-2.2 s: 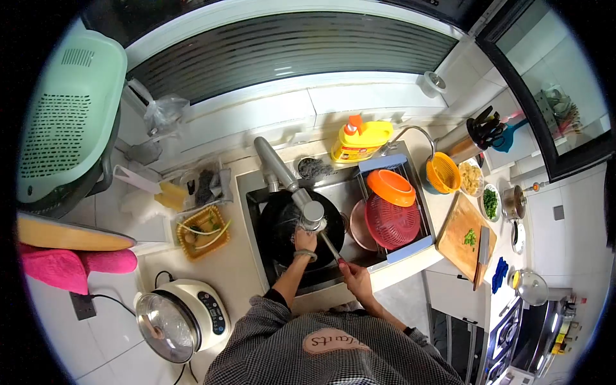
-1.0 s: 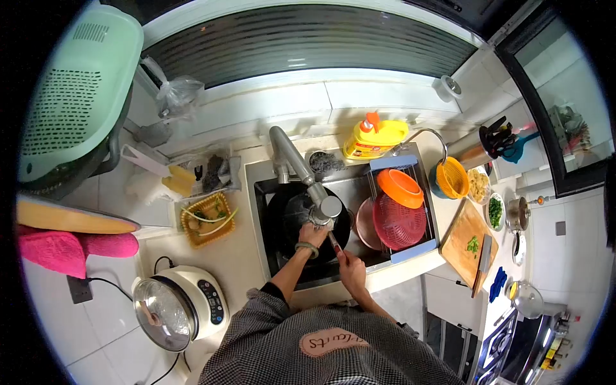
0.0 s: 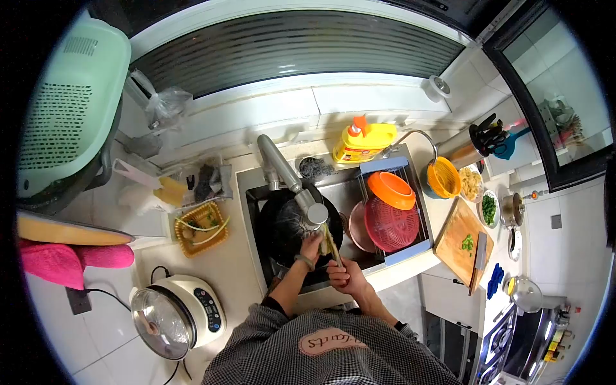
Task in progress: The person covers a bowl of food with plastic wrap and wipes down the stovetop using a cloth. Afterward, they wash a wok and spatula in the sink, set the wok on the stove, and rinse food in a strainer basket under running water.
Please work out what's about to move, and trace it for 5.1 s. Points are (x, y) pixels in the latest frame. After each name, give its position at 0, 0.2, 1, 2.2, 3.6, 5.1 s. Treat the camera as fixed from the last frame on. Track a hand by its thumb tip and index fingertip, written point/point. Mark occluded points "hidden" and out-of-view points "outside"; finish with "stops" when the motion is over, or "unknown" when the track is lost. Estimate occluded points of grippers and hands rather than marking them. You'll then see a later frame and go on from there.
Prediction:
metal spatula with red handle: (332, 246) (334, 256) (330, 253) (360, 255) (438, 256) (456, 241)
yellow-green sponge: (325, 244) (329, 240) (323, 229) hidden (289, 235) hidden
left hand: (321, 233)/(324, 232) (331, 240)/(335, 240) (316, 236)/(319, 220) (287, 194)/(288, 186) (297, 240)/(285, 230) (275, 243)/(275, 236)
right hand: (337, 258)/(338, 264) (332, 265)/(337, 270) (334, 278)/(343, 281) (375, 284)/(384, 283) (433, 287)/(426, 292) (287, 309)/(283, 316)

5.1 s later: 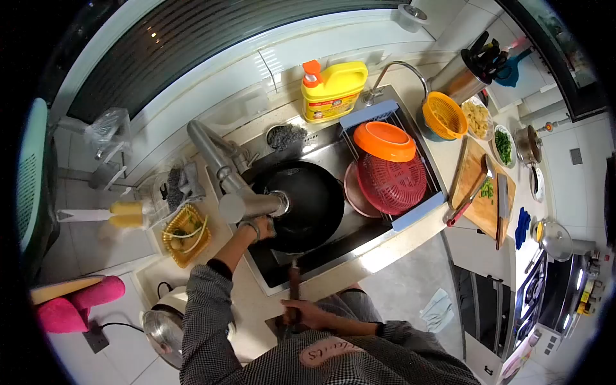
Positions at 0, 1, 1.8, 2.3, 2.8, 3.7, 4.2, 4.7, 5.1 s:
yellow-green sponge: hidden (317, 222) (298, 215) (304, 229) (312, 230) (315, 233) (307, 203) (316, 184) (326, 166)
left hand: (268, 229)/(267, 221) (306, 226)/(313, 214) (298, 215)/(297, 206) (300, 229)/(301, 226) (309, 234)/(309, 221) (309, 237)/(313, 227) (299, 217)/(300, 203) (295, 233)/(297, 217) (320, 172)/(323, 161)
right hand: (287, 303)/(286, 311) (343, 279)/(359, 282) (340, 280)/(356, 283) (340, 279)/(357, 282) (347, 261)/(350, 269) (347, 274)/(347, 273) (341, 281)/(346, 279) (343, 277)/(346, 275) (335, 283)/(341, 281)

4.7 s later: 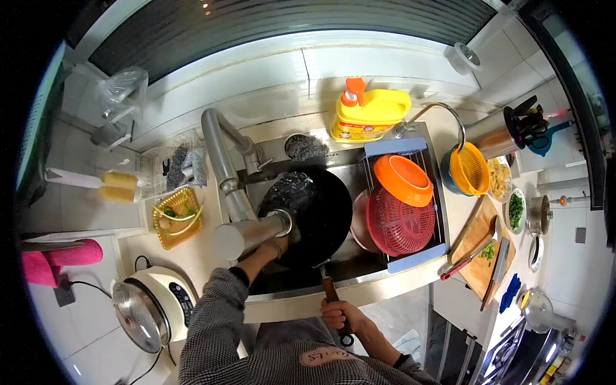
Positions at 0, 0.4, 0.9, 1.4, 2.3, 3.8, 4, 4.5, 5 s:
black wok with wooden handle: (305, 218) (305, 217) (303, 218) (324, 232) (286, 241) (298, 227) (294, 234) (302, 226) (322, 232)
yellow-green sponge: (323, 203) (338, 189) (312, 247) (299, 230) hidden (294, 249) (282, 198) (314, 250) (298, 226)
left hand: (288, 245)/(294, 229) (330, 193)/(337, 183) (308, 252)/(312, 241) (300, 237)/(299, 226) (311, 195)/(304, 188) (291, 253)/(296, 243) (288, 201)/(291, 201) (303, 256)/(310, 242) (290, 216)/(301, 214)
right hand: (326, 307)/(329, 306) (316, 310)/(323, 311) (327, 311)/(330, 309) (341, 344)/(349, 346) (315, 337)/(312, 337) (331, 324)/(332, 322) (327, 332)/(329, 331) (339, 332)/(342, 330) (345, 351)/(355, 346)

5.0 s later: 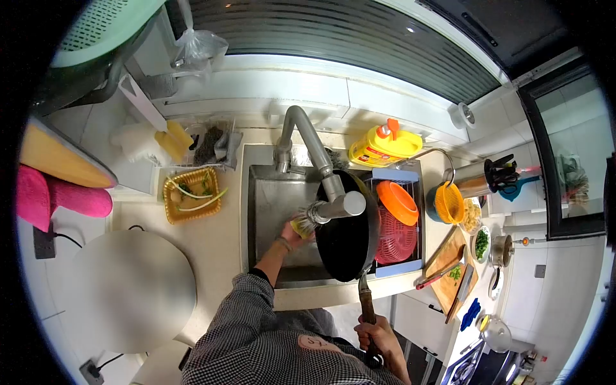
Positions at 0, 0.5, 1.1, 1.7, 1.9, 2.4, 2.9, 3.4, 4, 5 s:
black wok with wooden handle: (346, 227) (354, 231) (350, 231) (340, 231) (337, 231) (305, 229) (308, 235) (310, 234) (320, 230) (351, 232)
yellow-green sponge: (301, 226) (310, 225) (312, 220) (285, 217) (277, 225) hidden hidden hidden hidden (292, 211)
left hand: (297, 216)/(305, 216) (308, 210)/(320, 207) (310, 205)/(313, 196) (287, 216)/(290, 216) (273, 218)/(277, 219) (308, 229)/(302, 214) (315, 241)/(320, 229) (345, 222)/(350, 216) (303, 232)/(296, 219) (296, 217)/(293, 204)
right hand: (357, 328)/(364, 324) (363, 331)/(370, 330) (362, 328)/(370, 330) (356, 326)/(363, 325) (349, 319)/(353, 322) (337, 315)/(344, 309) (333, 308)/(337, 306) (335, 304)/(343, 308) (356, 290)/(348, 289) (367, 314)/(361, 305)

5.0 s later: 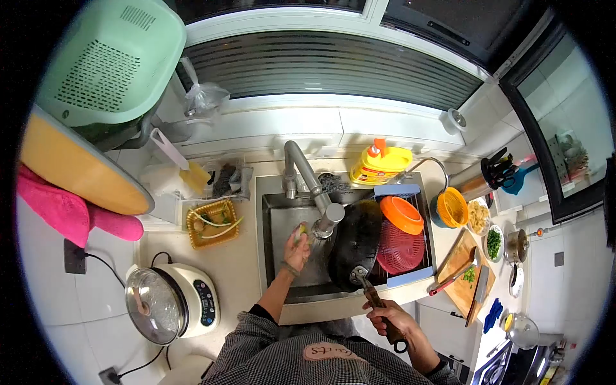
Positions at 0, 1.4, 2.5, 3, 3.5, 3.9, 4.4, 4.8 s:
black wok with wooden handle: (355, 244) (319, 251) (345, 238) (320, 255) (317, 243) stops
blue cloth: (493, 315) (493, 315) (493, 315) (493, 315) (493, 315) (493, 315) (493, 313) (468, 303)
left hand: (305, 236)/(302, 225) (281, 248)/(273, 229) (302, 191)/(306, 191) (269, 240)/(269, 233) (274, 243)/(276, 240) (295, 256)/(292, 250) (361, 273)/(353, 262) (481, 300)/(483, 292)
right hand: (371, 315)/(366, 308) (369, 323)/(370, 310) (388, 311)/(393, 304) (376, 304)/(379, 294) (427, 305)/(425, 304) (499, 284)/(503, 278) (498, 313)/(497, 312) (463, 312)/(471, 292)

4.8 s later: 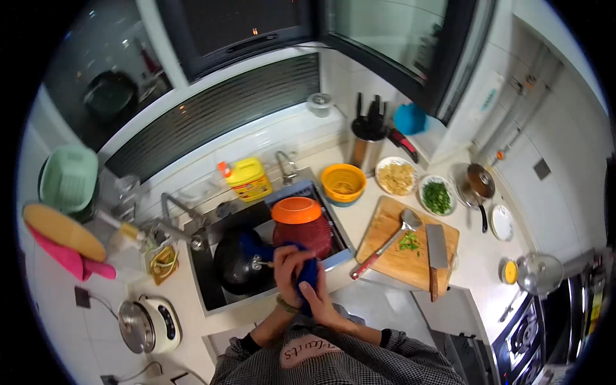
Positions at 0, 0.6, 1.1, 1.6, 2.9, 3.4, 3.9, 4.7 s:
black wok with wooden handle: (244, 262) (244, 262) (242, 261) (240, 263) (273, 261) (300, 252) (313, 274) (460, 334)
blue cloth: (304, 272) (256, 300) (260, 303) (185, 274) (208, 244) (255, 329) hidden hidden
left hand: (305, 265)/(307, 255) (248, 291)/(244, 276) (261, 318)/(262, 307) (197, 269)/(186, 260) (207, 239)/(207, 225) (241, 314)/(246, 292) (264, 299)/(306, 286) (462, 348)/(464, 347)
right hand: (301, 284)/(312, 260) (256, 287)/(253, 284) (273, 269)/(272, 261) (267, 274)/(276, 268) (293, 359)/(299, 348) (301, 376)/(311, 374) outside outside

